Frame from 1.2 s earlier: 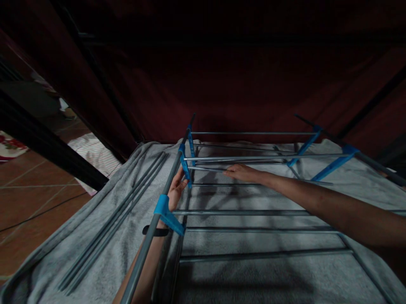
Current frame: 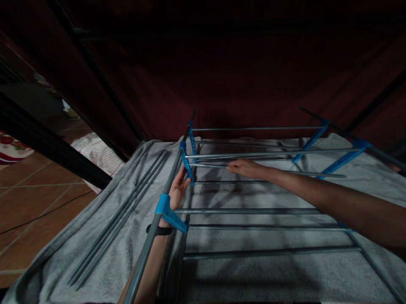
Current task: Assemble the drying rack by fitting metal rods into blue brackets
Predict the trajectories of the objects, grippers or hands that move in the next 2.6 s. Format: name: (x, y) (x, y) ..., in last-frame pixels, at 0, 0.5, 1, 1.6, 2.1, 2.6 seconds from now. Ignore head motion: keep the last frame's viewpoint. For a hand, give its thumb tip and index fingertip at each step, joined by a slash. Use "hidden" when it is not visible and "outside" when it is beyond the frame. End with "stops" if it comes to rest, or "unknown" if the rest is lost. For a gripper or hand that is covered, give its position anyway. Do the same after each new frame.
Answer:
long gray metal rod: (266, 171) (266, 172) (268, 174) (271, 171) (271, 165) (254, 163)
right hand: (226, 169)/(232, 175) (226, 170)/(228, 176) (227, 171)/(227, 174) (228, 170)/(230, 174) (224, 167)/(228, 169) (221, 166)/(224, 169)

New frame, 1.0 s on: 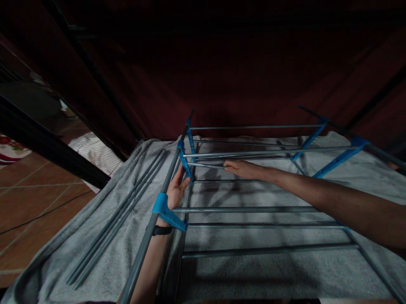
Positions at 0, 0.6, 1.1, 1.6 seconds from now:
long gray metal rod: (266, 172) (270, 169) (269, 163) (252, 162)

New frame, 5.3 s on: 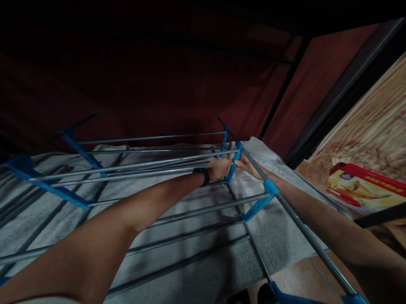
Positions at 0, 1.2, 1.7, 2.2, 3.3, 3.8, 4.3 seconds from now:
long gray metal rod: (149, 173) (148, 174) (148, 173) (149, 174) (159, 175) stops
left hand: (232, 166)/(231, 167) (233, 164)/(233, 168) (233, 164)/(233, 168) (231, 165)/(232, 168) (150, 184)/(163, 179) (22, 157)/(36, 162) unknown

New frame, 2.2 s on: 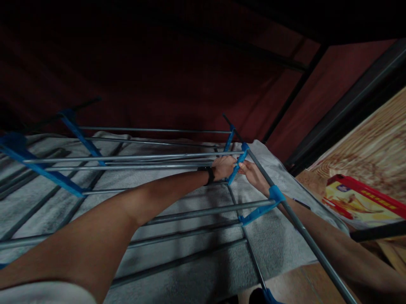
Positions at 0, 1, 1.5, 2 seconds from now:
long gray metal rod: (149, 167) (161, 170) stops
left hand: (234, 166)/(235, 169) (154, 180)/(167, 175) (16, 136)/(31, 144) unknown
right hand: (238, 164)/(235, 166) (258, 153)/(256, 154) (99, 167)/(98, 161) (75, 158)/(75, 158)

